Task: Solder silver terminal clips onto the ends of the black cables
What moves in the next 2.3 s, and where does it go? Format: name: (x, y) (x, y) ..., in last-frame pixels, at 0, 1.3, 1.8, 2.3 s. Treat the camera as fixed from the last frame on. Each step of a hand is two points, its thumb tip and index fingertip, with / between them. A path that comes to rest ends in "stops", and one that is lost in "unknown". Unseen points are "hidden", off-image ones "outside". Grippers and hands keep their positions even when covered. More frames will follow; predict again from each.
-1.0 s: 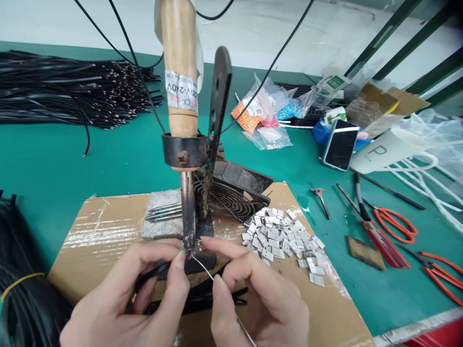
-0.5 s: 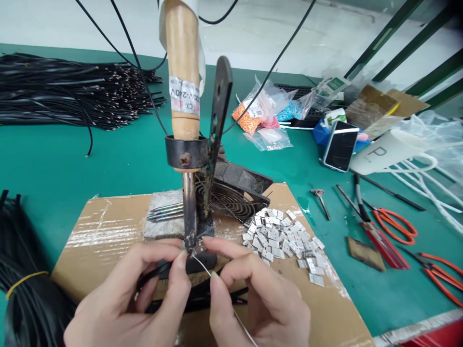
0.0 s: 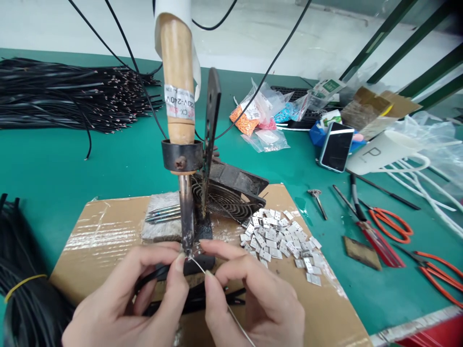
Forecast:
right hand: (214, 273)/(208, 292) (212, 273)/(205, 296) (210, 271)/(202, 292) (211, 270)/(201, 285)

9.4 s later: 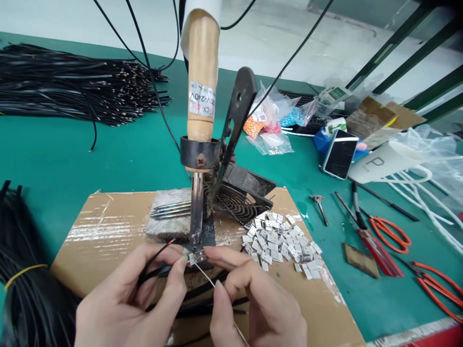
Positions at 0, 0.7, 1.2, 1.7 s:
left hand: (175, 260)/(172, 263) (177, 251)/(174, 253) (183, 251)/(178, 254) (178, 251)/(175, 254)
right hand: (209, 273)/(214, 297) (224, 276)/(223, 301) (221, 276)/(223, 303) (220, 272)/(218, 299)

